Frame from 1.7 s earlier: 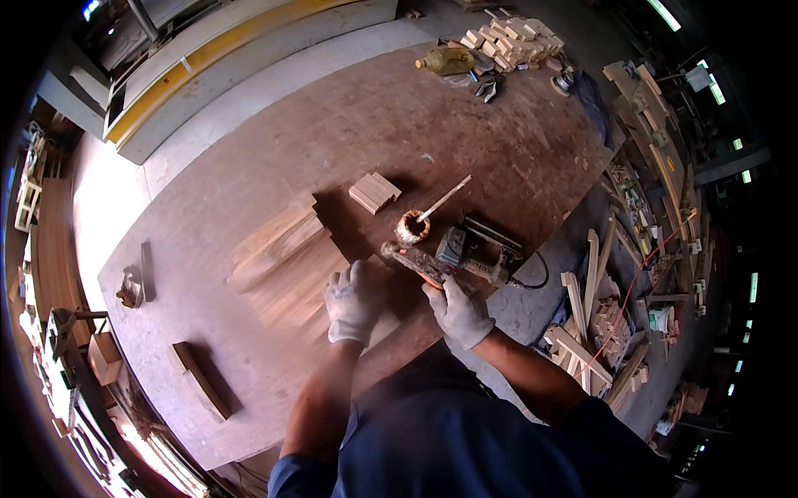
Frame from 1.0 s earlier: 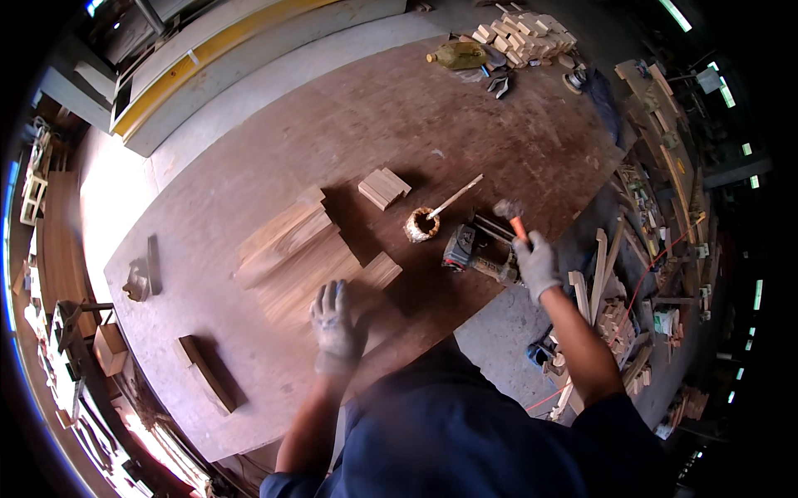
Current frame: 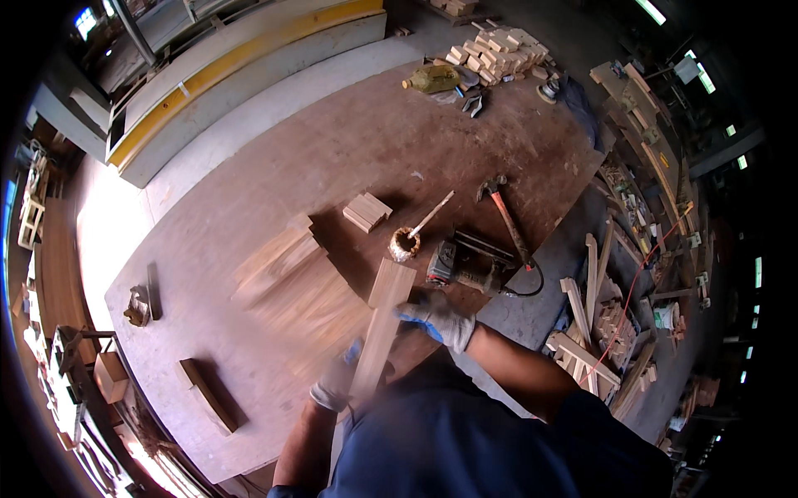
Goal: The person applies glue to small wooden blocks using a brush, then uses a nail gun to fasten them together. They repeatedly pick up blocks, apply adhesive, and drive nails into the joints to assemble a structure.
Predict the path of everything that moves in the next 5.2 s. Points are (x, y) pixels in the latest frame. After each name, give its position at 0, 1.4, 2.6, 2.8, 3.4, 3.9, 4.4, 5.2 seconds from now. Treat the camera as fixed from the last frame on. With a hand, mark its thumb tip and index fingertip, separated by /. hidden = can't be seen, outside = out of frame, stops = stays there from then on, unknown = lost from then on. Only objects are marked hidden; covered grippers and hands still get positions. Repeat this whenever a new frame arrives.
claw hammer with orange handle: (509, 220) (509, 220) (509, 220) (509, 220) (512, 229) (506, 219) (520, 256) (407, 369)
long wooden piece with end block: (380, 330) (374, 340) (329, 336) (329, 342) (370, 360) (361, 358) (351, 363) (359, 374)
left hand: (354, 341)/(386, 347) (378, 316)/(377, 293) (342, 322)/(333, 307) (345, 334)/(338, 315) (381, 360)/(378, 337) (375, 362)/(357, 338) (386, 361)/(355, 335) (384, 359)/(361, 340)
right hand: (396, 310)/(390, 306) (385, 332)/(381, 318) (453, 285)/(453, 279) (508, 256)/(514, 248) (519, 268)/(526, 261) (507, 246)/(520, 235) (514, 295)/(516, 299) (432, 367)/(448, 358)

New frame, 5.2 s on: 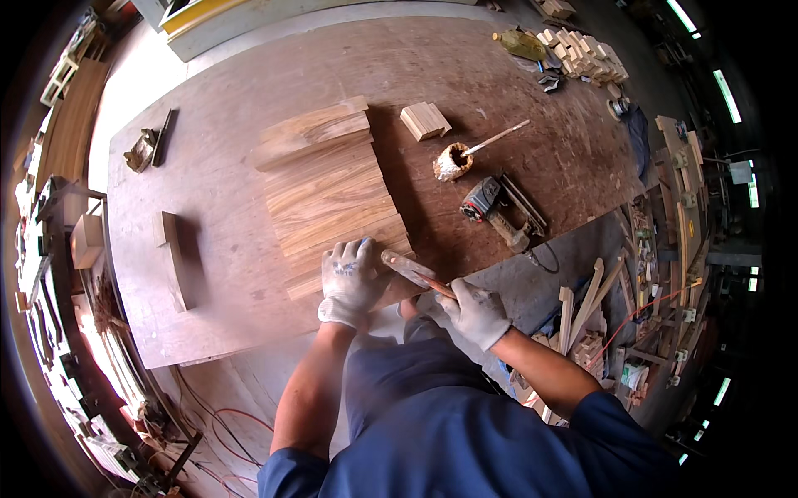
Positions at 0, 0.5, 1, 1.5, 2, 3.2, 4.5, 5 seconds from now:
claw hammer with orange handle: (425, 278) (441, 263) (451, 264) (454, 266) (455, 262) (470, 271) (472, 269) (566, 170)
long wooden piece with end block: (355, 281) (353, 275) (353, 273) (354, 273) (354, 274) (375, 302) (383, 316) (398, 290)
left hand: (388, 274)/(373, 243) (388, 274)/(373, 243) (389, 273)/(372, 242) (388, 273)/(373, 242) (388, 273)/(372, 242) (350, 274)/(384, 278) (351, 275)/(397, 277) (393, 278)/(405, 263)
right hand: (439, 298)/(457, 295) (449, 289)/(464, 288) (455, 288)/(471, 289) (458, 292)/(471, 289) (459, 289)/(472, 290) (474, 290)/(484, 290) (478, 287)/(487, 286) (559, 191)/(562, 194)

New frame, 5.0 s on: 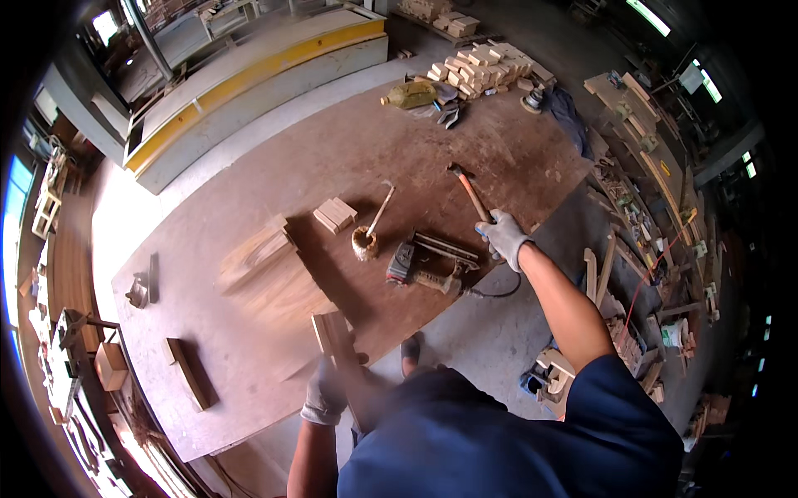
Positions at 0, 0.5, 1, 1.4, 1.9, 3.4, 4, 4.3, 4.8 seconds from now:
long wooden piece with end block: (344, 364) (333, 347) (298, 331) (304, 321) (307, 311) (324, 311) (325, 306) (333, 302) (336, 285)
left hand: (331, 355)/(350, 339) (334, 364)/(351, 333) (305, 342)/(307, 325) (312, 329)/(312, 312) (319, 320)/(318, 279) (327, 319)/(334, 302) (327, 317)/(329, 302) (316, 355)/(319, 327) (318, 337)/(300, 291)
right hand: (480, 225)/(484, 226) (417, 253)/(419, 233) (300, 342)/(322, 311) (310, 328)/(327, 301) (317, 318)/(336, 292) (338, 303)/(343, 295) (341, 297)/(343, 283) (376, 277)/(370, 269) (369, 270)/(365, 271)

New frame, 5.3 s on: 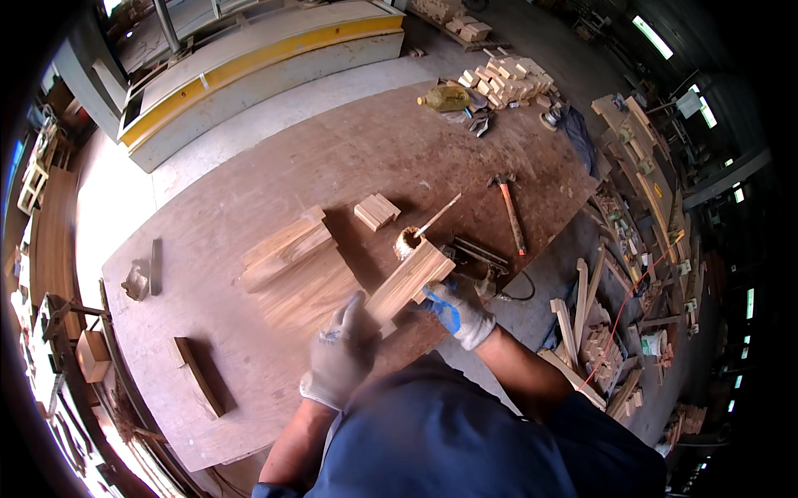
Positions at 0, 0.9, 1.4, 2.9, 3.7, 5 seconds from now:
long wooden piece with end block: (398, 290) (407, 291) (380, 296) (379, 297) (374, 300) (363, 309)
left hand: (378, 338)/(362, 296) (394, 344)/(375, 309) (363, 324)/(392, 322) (385, 291)/(377, 265) (379, 299)/(379, 281) (376, 316)/(367, 288)
right hand: (427, 284)/(421, 275) (426, 280)/(421, 267) (400, 284)/(386, 286) (379, 309)/(391, 292) (370, 312)/(379, 297) (516, 229)/(520, 235)

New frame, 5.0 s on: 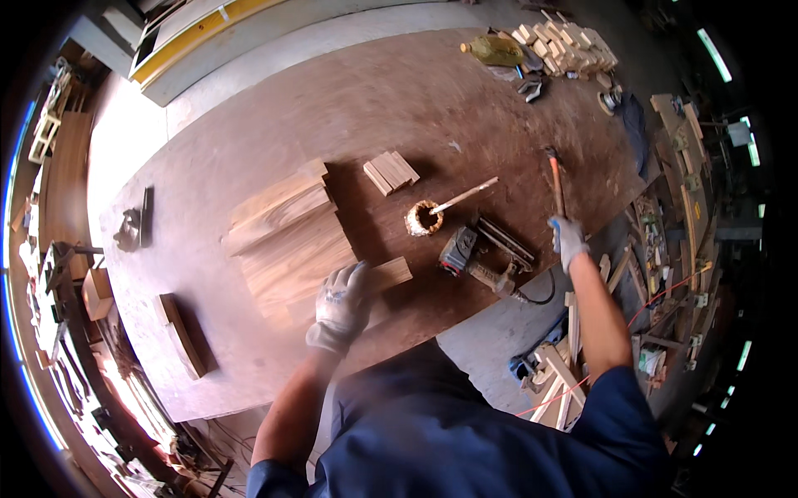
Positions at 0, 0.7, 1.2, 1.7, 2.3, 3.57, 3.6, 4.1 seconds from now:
claw hammer with orange handle: (559, 199) (380, 263) (369, 259) (384, 268) (563, 250) (551, 223) stops
long wooden piece with end block: (358, 286) (351, 289) (350, 289) (354, 288) (357, 287) (338, 320) (336, 318) (240, 320)
left hand: (372, 295)/(366, 264) (378, 292)/(373, 265) (377, 290)/(374, 264) (377, 290)/(375, 264) (384, 290)/(380, 257) (350, 330)/(356, 319) (348, 329)/(354, 319) (262, 324)/(250, 312)
right hand: (552, 219)/(554, 227) (429, 265)/(421, 237) (426, 261)/(421, 232) (432, 267)/(431, 239) (552, 231)/(552, 236) (428, 328)/(437, 303) (429, 327)/(437, 303) (434, 326)/(442, 297)

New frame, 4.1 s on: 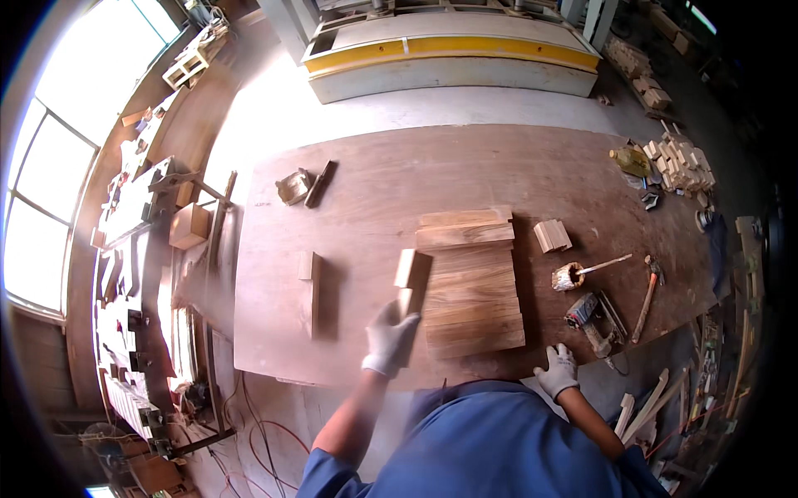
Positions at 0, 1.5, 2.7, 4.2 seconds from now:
claw hammer with orange handle: (648, 298) (648, 299) (586, 300) (629, 336)
long wooden piece with end block: (407, 303) (327, 298) stops
long wooden piece with end block: (476, 342) (507, 330) (500, 340) (511, 327)
left hand: (418, 315)/(404, 303) (514, 348)/(517, 316) (518, 345)/(526, 318) (524, 337)/(527, 309)
right hand: (536, 372)/(550, 349) (631, 325)/(641, 328) (583, 318)/(592, 318) (623, 331)/(622, 337)

